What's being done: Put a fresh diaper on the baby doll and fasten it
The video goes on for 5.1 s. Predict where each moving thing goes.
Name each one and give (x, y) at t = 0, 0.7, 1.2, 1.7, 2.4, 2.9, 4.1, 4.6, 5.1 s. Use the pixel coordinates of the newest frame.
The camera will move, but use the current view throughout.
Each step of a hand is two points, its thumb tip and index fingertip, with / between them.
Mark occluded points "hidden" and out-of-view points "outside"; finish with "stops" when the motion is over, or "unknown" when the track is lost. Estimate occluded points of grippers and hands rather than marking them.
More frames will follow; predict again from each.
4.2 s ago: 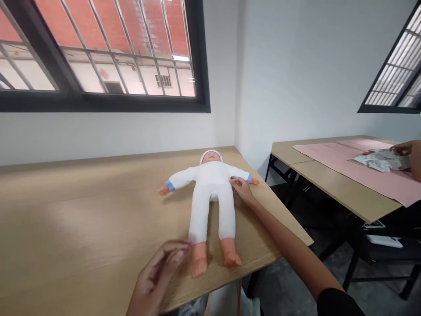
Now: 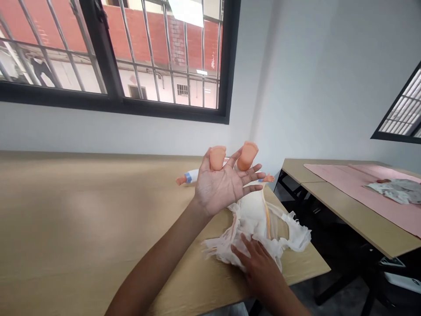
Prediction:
baby doll in white outfit: (230, 165) (226, 165) (223, 162) (224, 165) (229, 166) (229, 165) (227, 165) (233, 169) (235, 192)
white diaper with colorful waistband: (258, 226) (227, 214) (226, 221) (226, 226) (225, 226) (224, 226) (224, 226) (222, 227) hidden
left hand: (222, 149)/(248, 150) (210, 141)/(240, 143) (209, 140)/(237, 141) (211, 141)/(240, 145) (220, 146)/(245, 150) (218, 144)/(245, 145) (216, 142)/(243, 145) (224, 151)/(246, 152) (224, 227)/(243, 233)
right hand: (253, 270)/(231, 247) (213, 247)/(206, 230) (263, 212)/(260, 210) (247, 198)/(247, 192) (238, 196)/(236, 187) (247, 192)/(244, 187) (234, 189)/(233, 194) (237, 191)/(232, 196) unknown

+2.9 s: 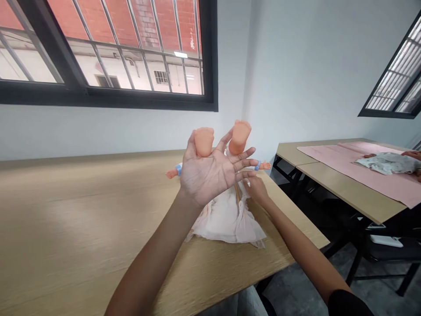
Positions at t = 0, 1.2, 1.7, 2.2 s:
baby doll in white outfit: (224, 154) (221, 154) (228, 159) (233, 183)
left hand: (208, 130)/(239, 130) (205, 128)/(237, 129) (215, 138)/(241, 137) (226, 220)/(246, 224)
right hand: (245, 181)/(241, 176) (231, 179)/(230, 185) (234, 181)/(230, 187) unknown

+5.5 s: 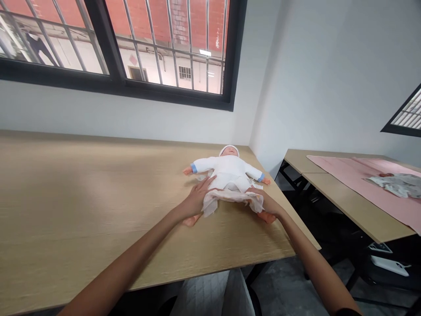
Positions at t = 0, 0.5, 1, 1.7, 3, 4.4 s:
white diaper with colorful waistband: (232, 194) (232, 176) (234, 171) (232, 171) (231, 176) (227, 174)
left hand: (217, 204)/(223, 188) (223, 175)/(221, 174) (226, 168)/(219, 174) (223, 165)/(221, 168) (217, 172)/(217, 174) (251, 179)/(248, 182)
right hand: (249, 196)/(245, 199) (244, 175)/(242, 170) (252, 163)/(244, 168) (248, 166)/(247, 166) unknown

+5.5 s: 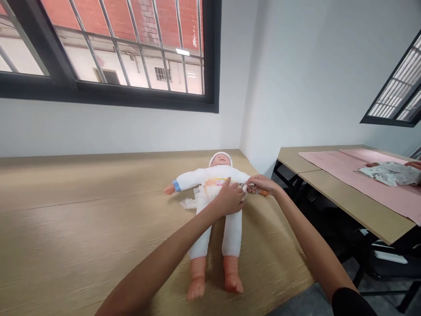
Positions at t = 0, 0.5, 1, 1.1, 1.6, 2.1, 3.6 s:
right hand: (246, 185)/(247, 187) (235, 186)/(240, 188) (227, 175)/(233, 185) (232, 170)/(235, 179) (234, 183)/(231, 182) (233, 182)/(231, 182) (235, 185)/(228, 178)

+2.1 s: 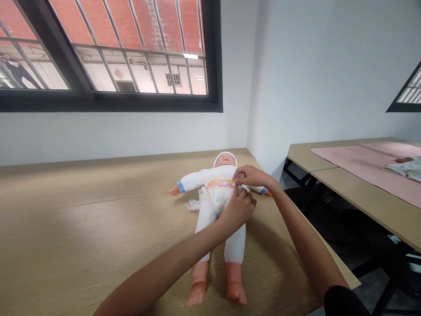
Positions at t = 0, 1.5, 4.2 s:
left hand: (250, 204)/(249, 202) (249, 203)/(247, 202) (185, 192)/(178, 193)
right hand: (237, 183)/(234, 183) (239, 186)/(231, 179) (198, 192)/(201, 197)

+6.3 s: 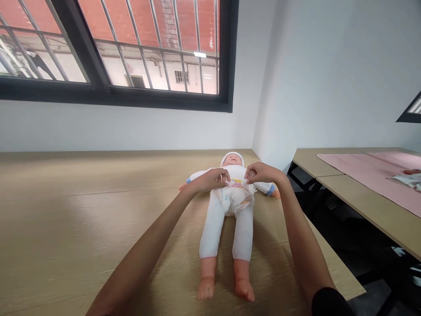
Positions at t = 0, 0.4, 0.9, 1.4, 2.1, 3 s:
right hand: (249, 183)/(246, 180) (245, 187)/(243, 184) (245, 188)/(242, 182) (245, 188)/(242, 182) (230, 184)/(233, 183) (232, 185)/(231, 181)

